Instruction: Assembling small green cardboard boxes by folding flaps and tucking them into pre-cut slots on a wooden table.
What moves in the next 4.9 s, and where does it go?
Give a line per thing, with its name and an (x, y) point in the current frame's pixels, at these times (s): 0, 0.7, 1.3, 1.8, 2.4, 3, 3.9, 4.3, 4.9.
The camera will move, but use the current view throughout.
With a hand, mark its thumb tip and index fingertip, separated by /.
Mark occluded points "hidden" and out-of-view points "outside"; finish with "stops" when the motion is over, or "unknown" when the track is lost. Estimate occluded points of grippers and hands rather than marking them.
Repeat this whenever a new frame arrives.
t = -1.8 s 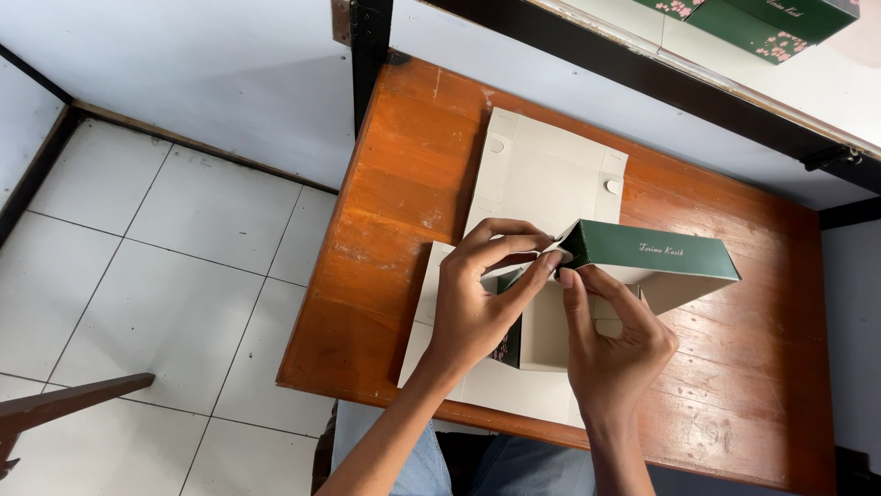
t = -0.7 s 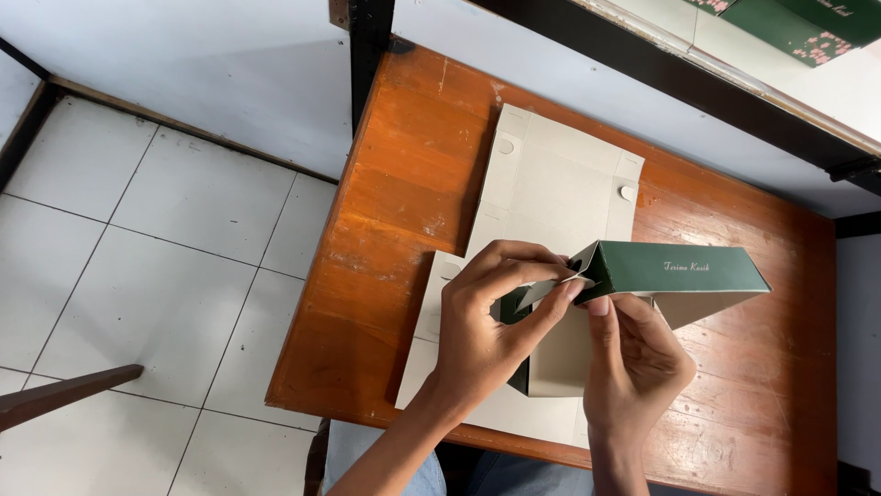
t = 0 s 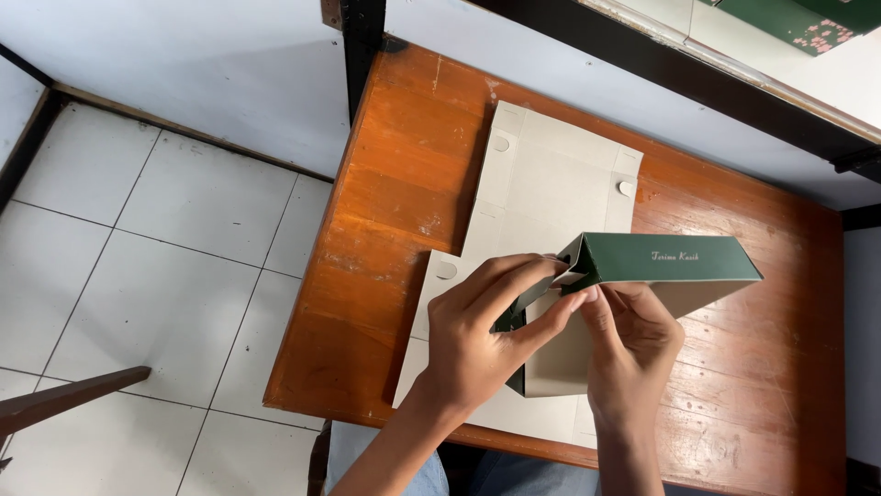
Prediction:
green cardboard box with landscape lid: (611, 300) (632, 299) (659, 318) (638, 336) (604, 317) (609, 323) (611, 332) stops
left hand: (579, 292)/(557, 264) (579, 283)/(577, 288) (575, 284)/(578, 301) (570, 297)/(588, 276) (517, 291)/(484, 311) (531, 291)/(492, 314) (534, 305)/(533, 276) stops
right hand: (583, 291)/(581, 277) (587, 275)/(578, 306) (733, 381)/(742, 372) (727, 336)/(729, 303) (725, 323)/(719, 353) (727, 339)/(722, 375) (672, 342)/(686, 347) (651, 327)/(649, 335) (654, 330)/(662, 304)

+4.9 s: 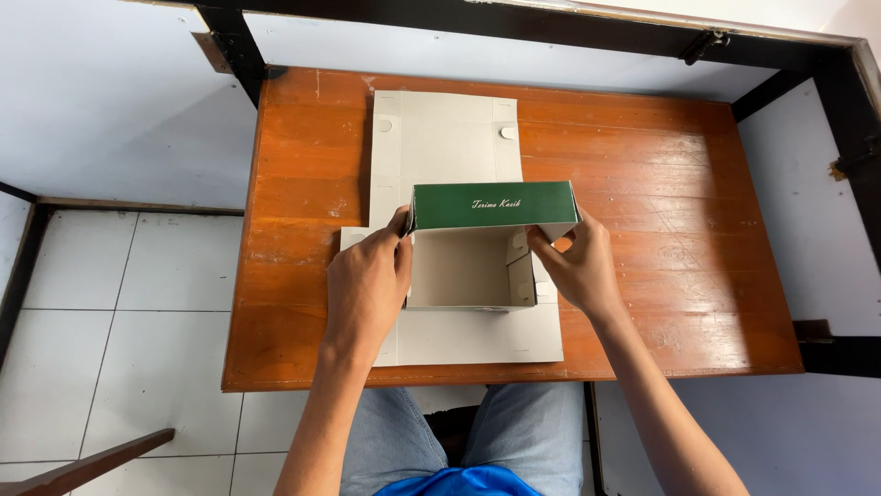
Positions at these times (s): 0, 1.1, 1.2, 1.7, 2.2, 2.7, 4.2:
left hand: (400, 239)/(407, 213) (404, 240)/(407, 218) (404, 238)/(408, 216) (405, 240)/(408, 215) (408, 244)/(411, 217) (406, 241)/(412, 214) (427, 282)/(421, 227)
right hand: (536, 236)/(540, 214) (532, 292)/(553, 332) (531, 291)/(549, 327) (528, 260)/(546, 293) (524, 262)/(534, 245) (537, 238)/(531, 224) (559, 293)/(570, 257)

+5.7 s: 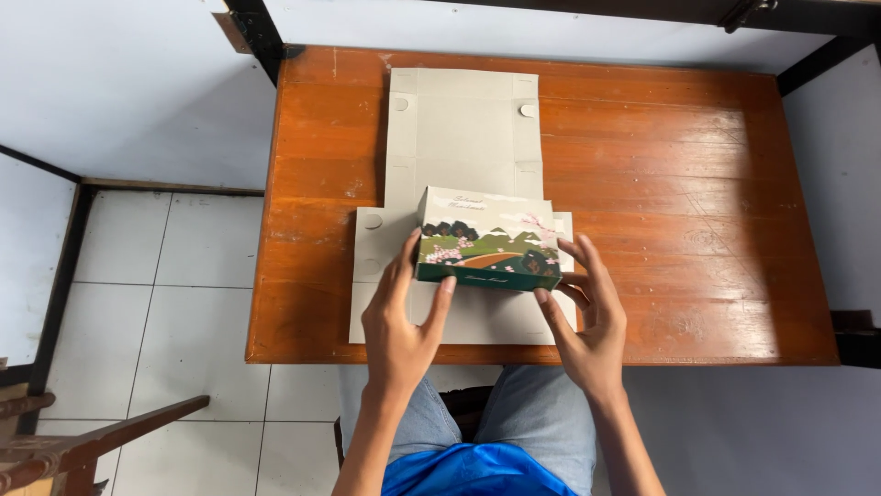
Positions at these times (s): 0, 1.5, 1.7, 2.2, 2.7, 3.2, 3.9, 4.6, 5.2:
green cardboard box with landscape lid: (487, 240) (481, 217) (481, 209) (468, 218) (465, 222) (461, 223) (469, 224) (491, 222) (491, 224)
left hand: (451, 275)/(412, 226) (522, 283)/(436, 187) (521, 277)/(431, 186) (516, 282)/(404, 200) (508, 285)/(418, 207) (503, 282)/(408, 201) (465, 290)/(381, 225) (427, 217)/(424, 248) (445, 217)/(419, 240)
right hand: (538, 292)/(585, 235) (554, 241)/(560, 205) (562, 232)/(570, 189) (528, 268)/(532, 228) (479, 244)/(484, 193) (479, 250)/(480, 193) (504, 272)/(487, 233) (562, 231)/(544, 267) (571, 231)/(540, 268)

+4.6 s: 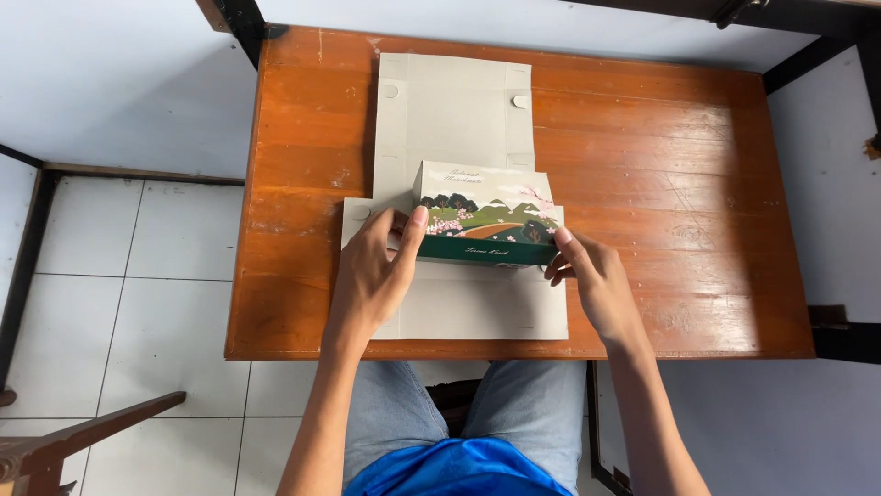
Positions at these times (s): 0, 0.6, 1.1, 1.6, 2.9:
left hand: (423, 208)/(417, 241) (442, 208)/(412, 232) (451, 216)/(415, 251) (428, 220)/(418, 255) (448, 229)/(429, 184)
right hand: (559, 224)/(538, 261) (569, 225)/(534, 263) (567, 219)/(532, 258) (544, 233)/(528, 268) (548, 247)/(557, 208)

